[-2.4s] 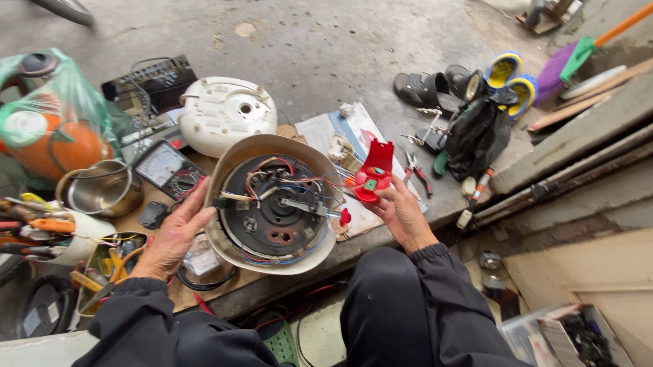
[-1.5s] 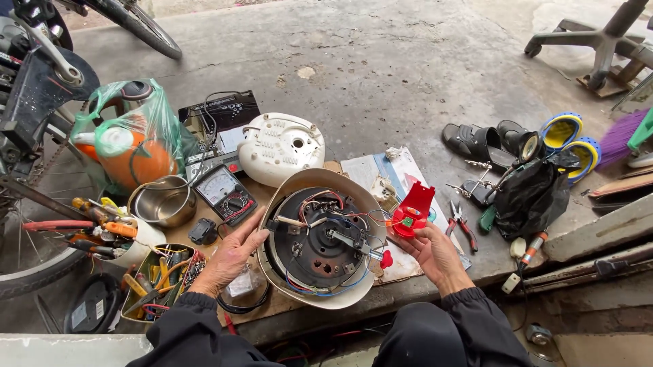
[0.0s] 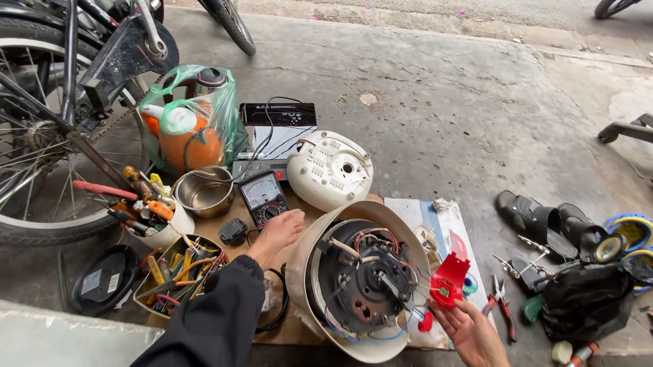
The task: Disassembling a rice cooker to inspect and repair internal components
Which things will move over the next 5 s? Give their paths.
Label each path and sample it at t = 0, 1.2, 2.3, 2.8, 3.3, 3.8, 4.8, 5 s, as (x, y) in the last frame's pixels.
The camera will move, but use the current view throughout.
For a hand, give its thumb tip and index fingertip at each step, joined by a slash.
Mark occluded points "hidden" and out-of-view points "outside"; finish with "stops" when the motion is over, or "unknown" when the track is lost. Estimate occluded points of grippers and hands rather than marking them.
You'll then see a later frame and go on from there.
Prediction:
white plastic rice cooker base cover: (330, 170) (336, 135) outside outside outside outside outside outside
red plastic control panel: (449, 280) (438, 285) hidden (463, 320) stops
left hand: (303, 213)/(299, 211) (305, 124)/(315, 121) (319, 296)/(334, 288) (314, 301)/(328, 291) (318, 306)/(332, 297) (322, 310)/(331, 306) (349, 335)/(359, 326) (354, 340)/(362, 329)
right hand: (452, 301)/(445, 295) (451, 297)/(446, 303) outside outside outside outside outside/(473, 366) outside/(479, 357)

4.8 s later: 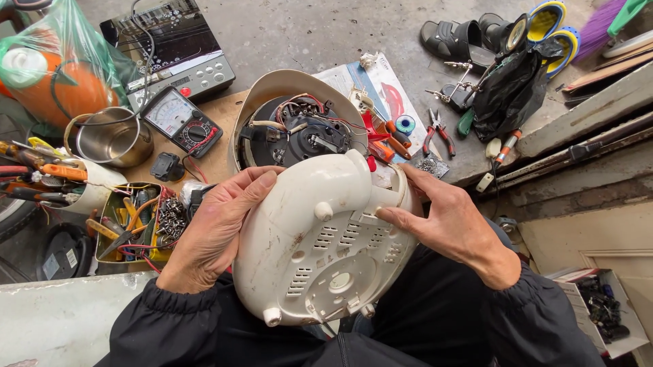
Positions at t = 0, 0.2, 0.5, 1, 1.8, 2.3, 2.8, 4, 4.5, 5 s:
white plastic rice cooker base cover: (324, 241) (323, 240) (322, 240) (351, 231) (425, 209) (416, 175) (380, 140) (552, 122) (457, 128) (366, 108)
open rice cooker body with wiring: (299, 127) (299, 127) (299, 127) (299, 127) (299, 127) (299, 127) (299, 127) (290, 147) (273, 161) hidden
left hand: (272, 179)/(284, 173) (277, 180)/(287, 174) (275, 181)/(286, 175) (306, 204)/(318, 192) (438, 303)/(432, 271) (357, 130)/(385, 123) (282, 45)/(316, 65) (222, 158)/(230, 115) (209, 136)/(207, 111) (265, 162)/(276, 95)
right hand: (385, 215)/(395, 165) (381, 213)/(394, 153) (386, 213)/(396, 164) (447, 201)/(419, 191) (456, 198)/(436, 182) (517, 157)/(486, 131) (503, 142)/(472, 125) outside (648, 148)/(571, 66) (407, 162)/(400, 105)

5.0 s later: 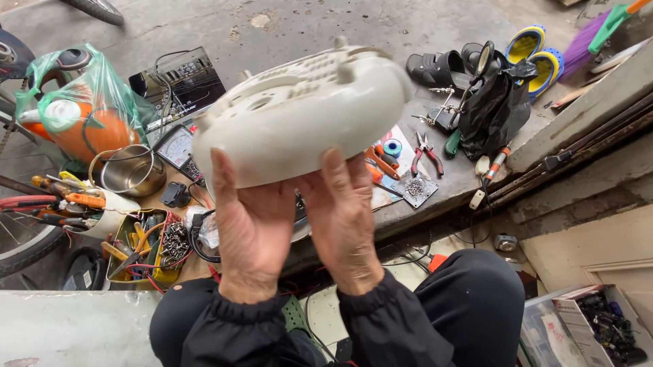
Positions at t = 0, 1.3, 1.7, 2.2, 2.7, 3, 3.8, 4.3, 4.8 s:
white plastic rice cooker base cover: (301, 117) (265, 140) (268, 139) (293, 122) (300, 132) (293, 137) (269, 144) (242, 134) (226, 130)
red plastic control panel: (340, 142) (340, 142) (340, 142) (340, 142) (340, 142) (340, 142) (340, 142) (340, 142) (350, 167)
left hand: (215, 157)/(238, 114) (210, 174)/(231, 161) (237, 179)/(248, 166) (233, 172)/(244, 163) (224, 154)/(209, 145) (275, 166)/(254, 133) (280, 181)/(245, 169) (261, 164)/(231, 156) (248, 158)/(217, 154)
right hand: (332, 156)/(336, 115) (362, 145)/(344, 144) (364, 147)/(345, 145) (384, 153)/(371, 146) (393, 160)/(379, 150) (383, 163)/(369, 146) (391, 139)/(370, 134) (382, 197)/(373, 208) (377, 193)/(355, 197)

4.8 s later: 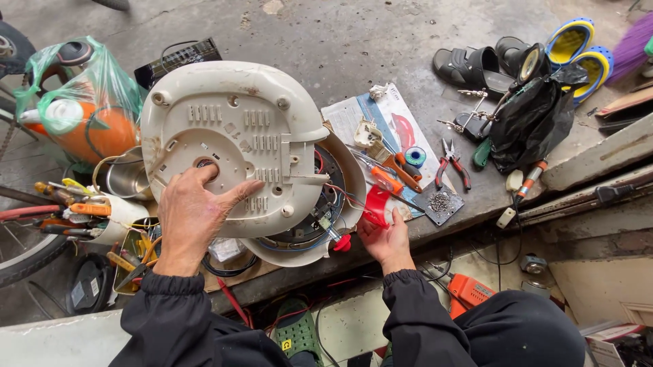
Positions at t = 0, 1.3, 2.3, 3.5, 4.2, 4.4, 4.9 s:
white plastic rice cooker base cover: (233, 149) (228, 146) (239, 161) (250, 172) (247, 184) (250, 182) (245, 179)
red plastic control panel: (377, 206) (291, 197) (231, 224) (90, 251) (2, 265) (99, 239) (102, 243)
left hand: (257, 183)/(223, 174) (264, 179)/(228, 169) (256, 186)/(227, 175) (271, 200)/(240, 193) (266, 200)/(237, 213) (268, 198)/(240, 208) (269, 201)/(238, 202)
right hand: (396, 207)/(372, 210) (373, 130)/(373, 132) (369, 162)/(358, 156) (325, 171)/(326, 158) (321, 203)/(337, 133) (337, 201)/(339, 141) (336, 205)/(336, 148)

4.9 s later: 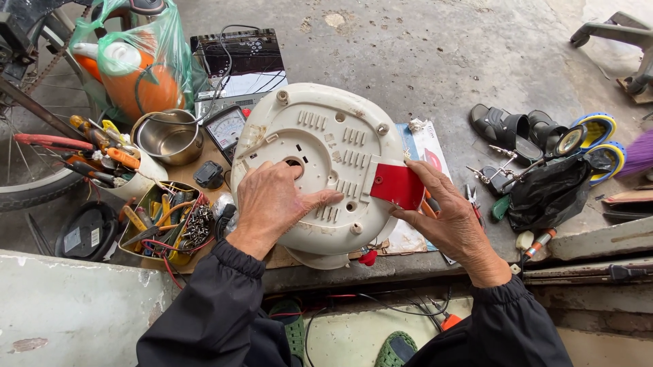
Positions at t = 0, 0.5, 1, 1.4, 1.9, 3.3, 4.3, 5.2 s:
white plastic rice cooker base cover: (318, 168) (322, 170) (324, 168) (332, 161) (331, 146) (338, 235) (349, 245) (332, 244)
red plastic control panel: (398, 186) (400, 186) (399, 183) (408, 179) (405, 179) (399, 186) (391, 200) (376, 204)
left hand: (340, 194)/(300, 188) (343, 196)/(303, 193) (342, 197)/(300, 195) (349, 194)/(308, 193) (341, 189)/(307, 172) (365, 284)/(335, 289) (382, 227)/(360, 170) (372, 233)/(343, 186)
right hand: (393, 215)/(409, 164) (390, 220)/(407, 168) (392, 217)/(411, 162) (419, 187)/(438, 146) (395, 180)/(435, 140) (426, 193)/(400, 189) (391, 207)/(388, 201) (378, 223)/(386, 200)

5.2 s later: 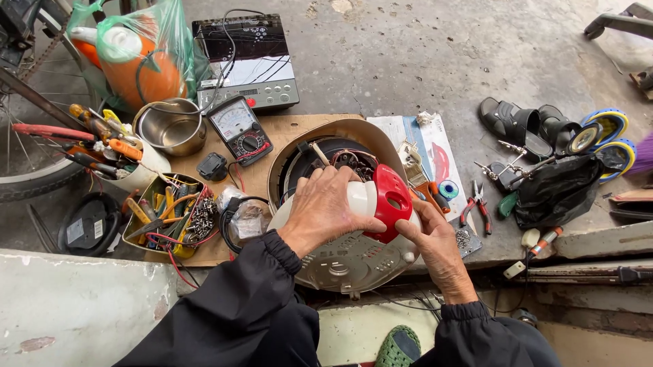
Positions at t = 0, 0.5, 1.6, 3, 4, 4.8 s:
white plastic rice cooker base cover: (345, 243) (355, 243) (359, 249) (334, 221) (278, 218) (274, 218)
red plastic control panel: (391, 203) (390, 204) (385, 211) (384, 184) (334, 221) (332, 226)
left hand: (388, 234)/(358, 184) (391, 224)/(357, 184) (375, 173)/(350, 184) (305, 194)/(275, 152) (225, 209)/(223, 169) (222, 210)/(221, 175)
right hand: (392, 223)/(400, 199) (389, 225)/(401, 203) (406, 196)/(409, 208) (463, 201)/(455, 205) (414, 170)/(416, 170) (424, 157)/(420, 159)

